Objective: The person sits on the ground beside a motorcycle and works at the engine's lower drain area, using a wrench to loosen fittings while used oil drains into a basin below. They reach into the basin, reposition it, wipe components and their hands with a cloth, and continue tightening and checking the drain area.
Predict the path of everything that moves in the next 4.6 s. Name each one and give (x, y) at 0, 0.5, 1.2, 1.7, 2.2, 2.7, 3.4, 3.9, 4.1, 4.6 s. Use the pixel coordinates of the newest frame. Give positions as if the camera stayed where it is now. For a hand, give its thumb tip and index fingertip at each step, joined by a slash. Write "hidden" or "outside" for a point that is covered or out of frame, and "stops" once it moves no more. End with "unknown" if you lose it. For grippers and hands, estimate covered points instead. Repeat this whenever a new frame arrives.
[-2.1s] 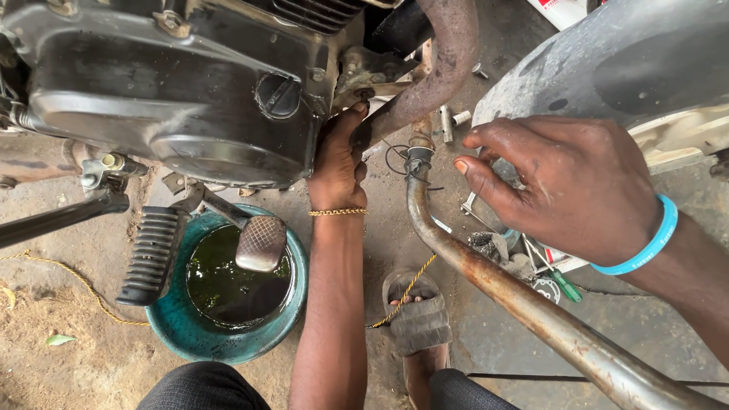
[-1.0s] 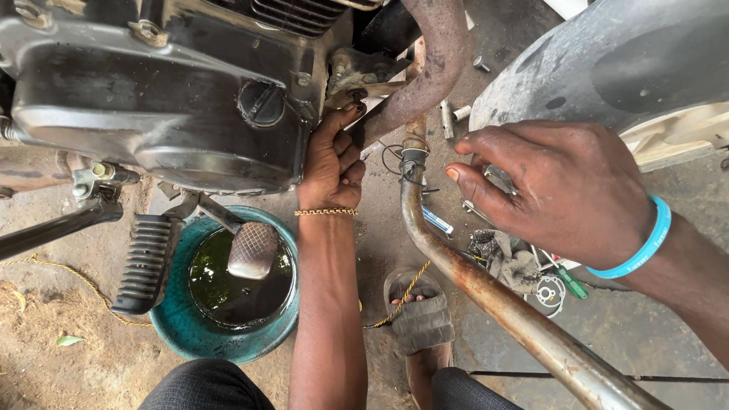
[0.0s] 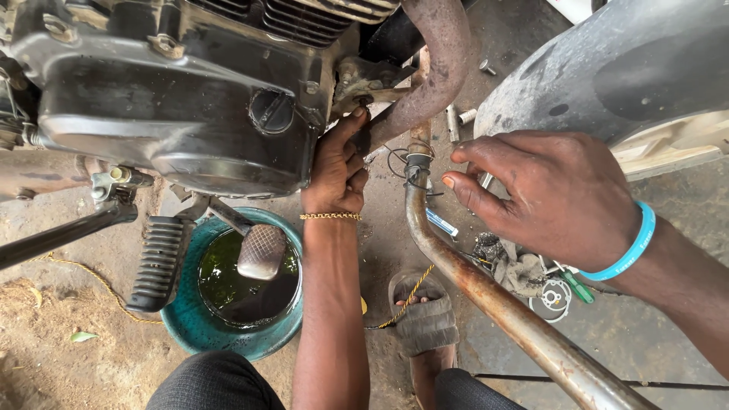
left hand: (361, 116)/(353, 128) (355, 112)/(352, 113) (361, 117)/(352, 121) (361, 117)/(353, 127) (360, 116)/(352, 123) (357, 120)/(343, 129) (364, 117)/(348, 125) stops
right hand: (456, 184)/(465, 161) (451, 190)/(465, 167) (447, 193)/(461, 172) (447, 194)/(458, 173) (446, 190)/(454, 169) (442, 194)/(450, 171) (430, 187)/(436, 161) (441, 196)/(448, 170) (479, 209)/(485, 185) (492, 262)/(491, 251)

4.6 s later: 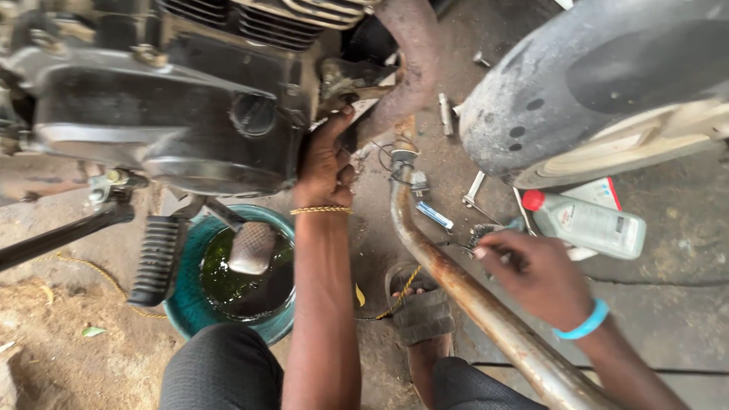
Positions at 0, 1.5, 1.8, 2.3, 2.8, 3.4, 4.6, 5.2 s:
dirty grey cloth rag: (497, 247) (467, 251) (395, 259) (355, 243) (325, 316) (264, 289) (272, 298) (275, 294)
silver open-ended wrench: (474, 189) (474, 189) (474, 189) (468, 186) (394, 173) hidden hidden hidden
left hand: (349, 112)/(342, 119) (440, 251)/(445, 239) (404, 257)/(401, 249) (370, 244)/(367, 242) (360, 309)/(350, 289) (295, 302)/(286, 271) (297, 313)/(293, 275) (298, 310)/(293, 274)
right hand: (481, 254)/(481, 243) (473, 258)/(471, 239) (468, 223)/(464, 217) (450, 198)/(464, 208) (427, 189)/(425, 186) (396, 143)/(392, 133) (398, 119)/(388, 119) (410, 102)/(390, 113)

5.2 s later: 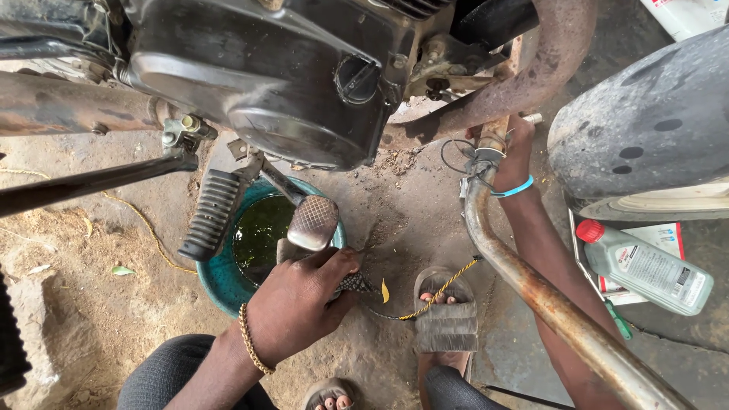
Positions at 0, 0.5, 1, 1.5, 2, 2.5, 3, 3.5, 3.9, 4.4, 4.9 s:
dirty grey cloth rag: (349, 285) (348, 283) (350, 283) (351, 281) (350, 283) (431, 228) (438, 207) stops
left hand: (352, 302)/(354, 264) (351, 302)/(353, 264) (352, 302)/(355, 263) (352, 299)/(356, 260) (353, 298)/(353, 262) (436, 210)/(406, 131) (440, 161)/(418, 92) (445, 160)/(422, 85) (444, 164)/(422, 89) (445, 163)/(423, 84) (439, 161)/(419, 86)
right hand: (505, 106)/(479, 114) (515, 124)/(478, 125) (492, 114)/(478, 121) (492, 132)/(494, 126) (534, 127)/(494, 118) (494, 126)/(480, 125) (485, 126)/(478, 124) (487, 123)/(480, 124) (481, 128)/(478, 128) (489, 125)/(479, 126) (477, 128)/(475, 127)

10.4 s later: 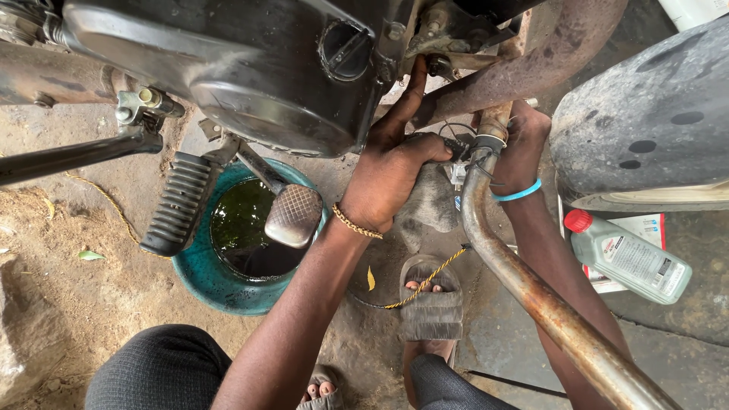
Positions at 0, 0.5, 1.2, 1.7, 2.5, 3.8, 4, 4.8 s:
dirty grey cloth rag: (431, 199) (425, 200) (421, 205) (419, 203) (419, 203) (413, 204) (413, 205) (411, 210)
left hand: (445, 151)/(424, 59) (440, 151)/(421, 56) (438, 155)/(427, 65) (435, 153)/(422, 59) (437, 154)/(425, 62) (429, 158)/(424, 61) (429, 158)/(424, 61) (427, 171)/(428, 68)
right hand: (486, 111)/(481, 114) (480, 110)/(480, 113) (488, 108)/(479, 108) (475, 124)/(489, 109) (474, 126)/(476, 101) (471, 123)/(482, 99) (464, 123)/(479, 104) (458, 132)/(480, 111)

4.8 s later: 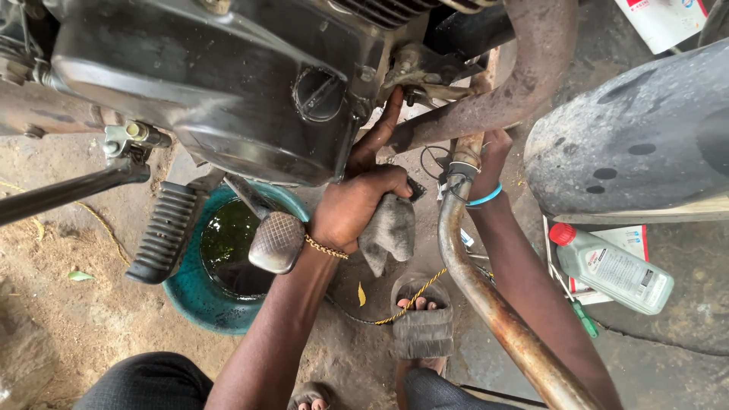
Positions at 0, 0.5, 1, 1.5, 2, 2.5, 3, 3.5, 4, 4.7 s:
dirty grey cloth rag: (390, 227) (405, 218) (374, 321) (439, 313) (429, 370) (443, 354) outside (501, 393) (496, 357) hidden
silver open-ended wrench: hidden hidden (489, 216) (607, 365) stops
left hand: (404, 189)/(402, 92) (416, 194)/(401, 115) (389, 336)/(388, 290) (422, 354)/(466, 295) outside/(473, 311) outside/(517, 393) outside outside/(526, 367) (524, 356)/(503, 346) (498, 393)/(512, 354)
right hand: (438, 148)/(458, 129) (433, 147)/(454, 126) (488, 209)/(490, 206) (433, 305)/(428, 268) (424, 366)/(424, 348) (443, 374)/(437, 343) (480, 326)/(458, 306) (577, 391)/(510, 370) (488, 372)/(491, 351) (512, 383)/(484, 342)

